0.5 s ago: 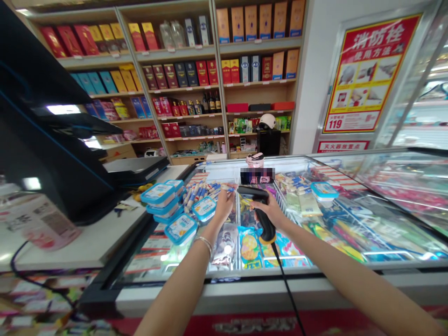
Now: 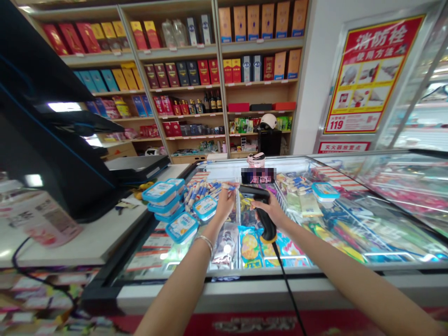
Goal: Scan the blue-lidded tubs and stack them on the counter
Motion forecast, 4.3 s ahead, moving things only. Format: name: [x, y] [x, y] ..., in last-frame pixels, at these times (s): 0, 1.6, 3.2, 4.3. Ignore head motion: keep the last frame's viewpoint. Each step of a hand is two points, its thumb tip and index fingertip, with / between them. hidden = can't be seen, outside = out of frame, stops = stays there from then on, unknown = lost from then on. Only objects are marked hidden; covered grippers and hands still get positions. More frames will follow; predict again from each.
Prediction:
black and yellow barcode scanner: [262, 211] hidden hidden [272, 209]
small blue and white snack stick: [230, 187] [289, 176] hidden hidden
left hand: [235, 191]/[235, 187] [292, 182]/[293, 177] [255, 186]/[257, 184] [217, 190]/[213, 191]

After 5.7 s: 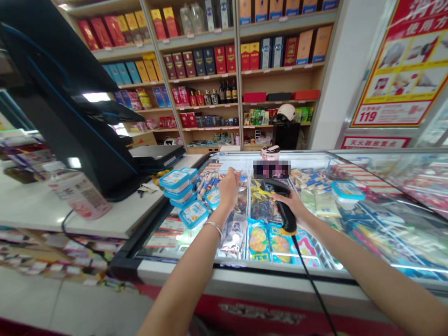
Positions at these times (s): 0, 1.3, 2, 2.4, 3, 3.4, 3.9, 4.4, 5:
black and yellow barcode scanner: [283, 204] [285, 205] [285, 205] [377, 174] [404, 194] [402, 197] [402, 197] [426, 188] [280, 198]
small blue and white snack stick: [237, 174] [240, 173] [240, 174] [284, 176] [314, 177] [309, 173] hidden hidden hidden
left hand: [240, 172]/[235, 174] [241, 172]/[238, 173] [242, 172]/[238, 173] [279, 178]/[273, 179] [313, 178]/[312, 178] [314, 176]/[311, 175] [312, 177]/[311, 178] [270, 159]/[269, 155] [210, 180]/[211, 177]
right hand: [272, 195]/[276, 191] [273, 195]/[277, 188] [273, 193]/[276, 188] [368, 163]/[368, 165] [398, 184]/[400, 188] [393, 187]/[397, 190] [391, 187]/[394, 190] [425, 179]/[428, 179] [268, 189]/[272, 184]

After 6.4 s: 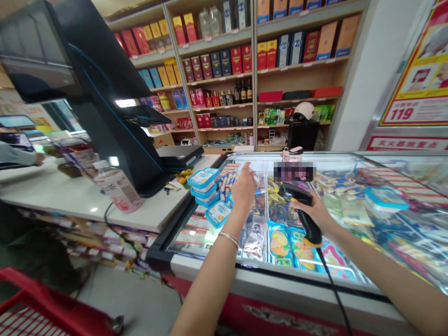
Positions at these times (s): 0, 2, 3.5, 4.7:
black and yellow barcode scanner: [305, 213] hidden [446, 203] [308, 213]
small blue and white snack stick: [252, 174] [333, 177] [336, 172] hidden
left hand: [252, 173]/[249, 164] [340, 177]/[333, 177] [328, 167]/[336, 167] [239, 177]/[238, 175]

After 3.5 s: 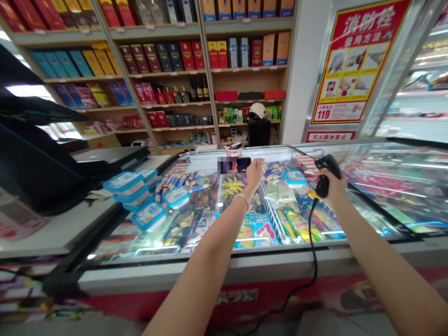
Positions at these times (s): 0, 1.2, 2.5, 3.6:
black and yellow barcode scanner: [325, 178] [236, 203] stops
left hand: [256, 160]/[264, 160] [180, 178]/[180, 177] unknown
right hand: [319, 170]/[331, 170] [223, 194]/[232, 187] stops

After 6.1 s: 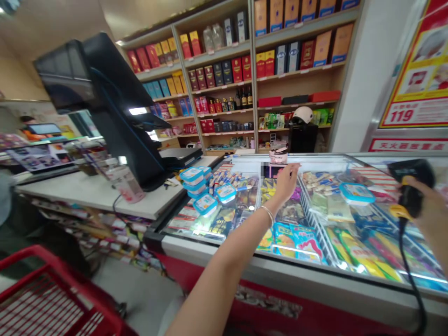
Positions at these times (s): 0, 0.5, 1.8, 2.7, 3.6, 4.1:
black and yellow barcode scanner: hidden [294, 178] [273, 206] [270, 205] [271, 208] [271, 209]
small blue and white snack stick: hidden hidden hidden [223, 171] [235, 176] [238, 176]
left hand: [297, 168]/[302, 166] [226, 179]/[226, 176] [220, 176]/[222, 172] [220, 165]/[220, 164] [240, 173]/[235, 171] [242, 174]/[239, 174]

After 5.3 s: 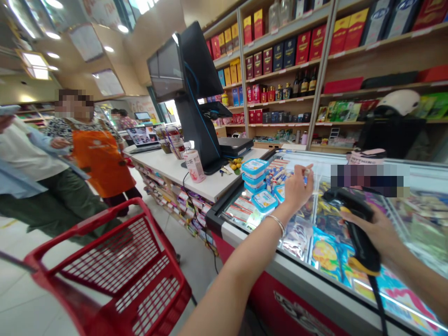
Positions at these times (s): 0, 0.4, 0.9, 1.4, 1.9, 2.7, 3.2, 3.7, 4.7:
black and yellow barcode scanner: [358, 231] [359, 231] [381, 219] outside outside outside outside outside [360, 215]
small blue and white snack stick: [307, 170] [308, 170] [313, 174] [362, 179] [443, 198] [429, 198] hidden hidden hidden
left hand: [313, 174]/[309, 170] [313, 174]/[309, 171] [319, 178]/[319, 175] [354, 186]/[356, 184] [445, 207]/[445, 205] [435, 201]/[444, 203] [425, 197]/[435, 200] [332, 151]/[336, 155] [274, 173]/[276, 174]
right hand: [337, 213]/[347, 206] [337, 213]/[350, 205] [360, 206]/[378, 194] outside outside outside outside outside [352, 196]/[358, 197]

